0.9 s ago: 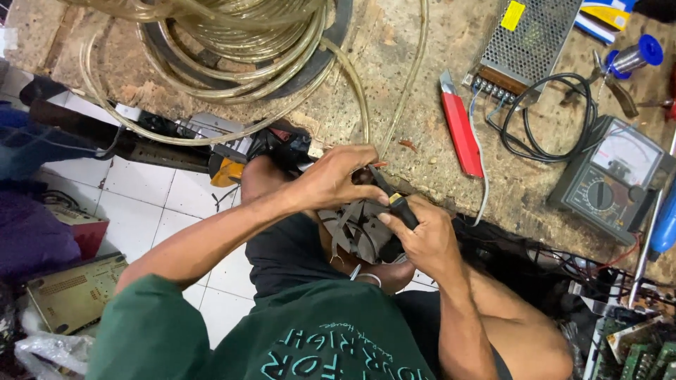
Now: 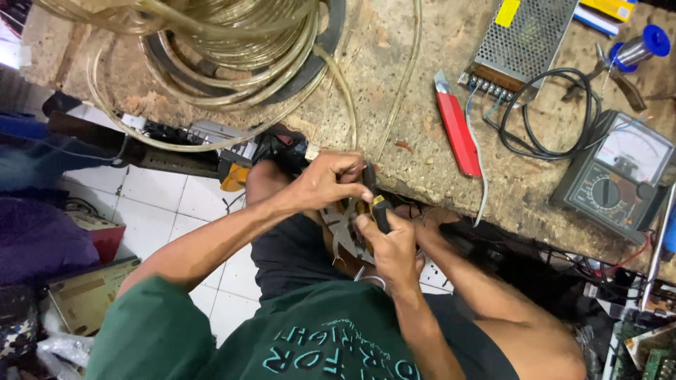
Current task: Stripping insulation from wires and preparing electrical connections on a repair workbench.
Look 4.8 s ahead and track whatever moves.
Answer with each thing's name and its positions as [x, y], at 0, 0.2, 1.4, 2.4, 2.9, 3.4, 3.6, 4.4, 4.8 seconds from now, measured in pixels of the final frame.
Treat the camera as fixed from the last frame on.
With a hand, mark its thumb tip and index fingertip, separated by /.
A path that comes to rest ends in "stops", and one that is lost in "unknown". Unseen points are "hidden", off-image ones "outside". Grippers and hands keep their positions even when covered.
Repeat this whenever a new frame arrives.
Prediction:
yellow and black cutting pliers: [377, 202] [390, 201] [393, 197] [430, 138] stops
clear yellowish rope light cable: [350, 106] [353, 102] [346, 105] [355, 105] [353, 112] [360, 116] [362, 115] stops
left hand: [373, 195]/[341, 183] [381, 195]/[357, 183] [382, 182]/[358, 186] [375, 174]/[383, 172] [351, 188]/[349, 175] [346, 182]/[350, 179] [353, 180]/[356, 178] [362, 178]/[365, 179] [358, 176]/[361, 175]
right hand: [360, 225]/[365, 238] [375, 215]/[382, 217] [369, 212]/[375, 222] [380, 170]/[365, 163] [361, 182]/[360, 182] [367, 183]/[369, 185] [377, 180]/[380, 184] [383, 175]/[388, 182] [383, 170]/[388, 179]

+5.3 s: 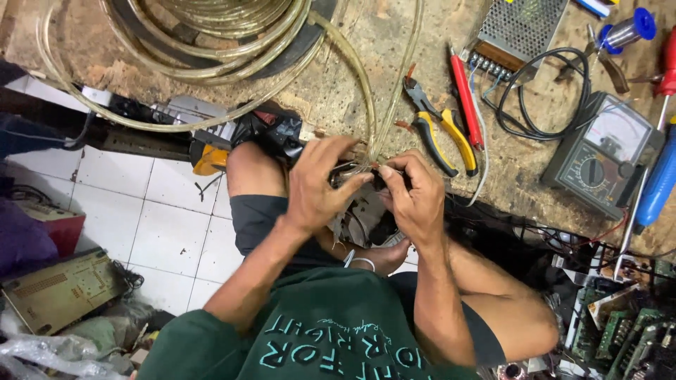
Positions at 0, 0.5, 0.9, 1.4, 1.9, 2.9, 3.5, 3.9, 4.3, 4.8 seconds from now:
clear yellowish rope light cable: [367, 90] [354, 43] [360, 33] [362, 44] [362, 38] [367, 46] [345, 32] [340, 30] stops
left hand: [372, 176]/[358, 138] [406, 105]/[408, 84] [418, 29]/[414, 45] [427, 51]/[418, 71] [408, 64]/[399, 76] [428, 63]/[417, 86] [373, 33]/[390, 52] [366, 19]/[377, 53] [366, 18]/[372, 53] [365, 19]/[369, 53]
right hand: [384, 163]/[385, 168] [462, 38]/[461, 51] [446, 6]/[446, 21] outside/[473, 12] [437, 13]/[432, 18] [427, 26]/[434, 33] [394, 43]/[403, 37] [387, 44]/[387, 27] [383, 41]/[377, 21] [382, 42]/[378, 22]

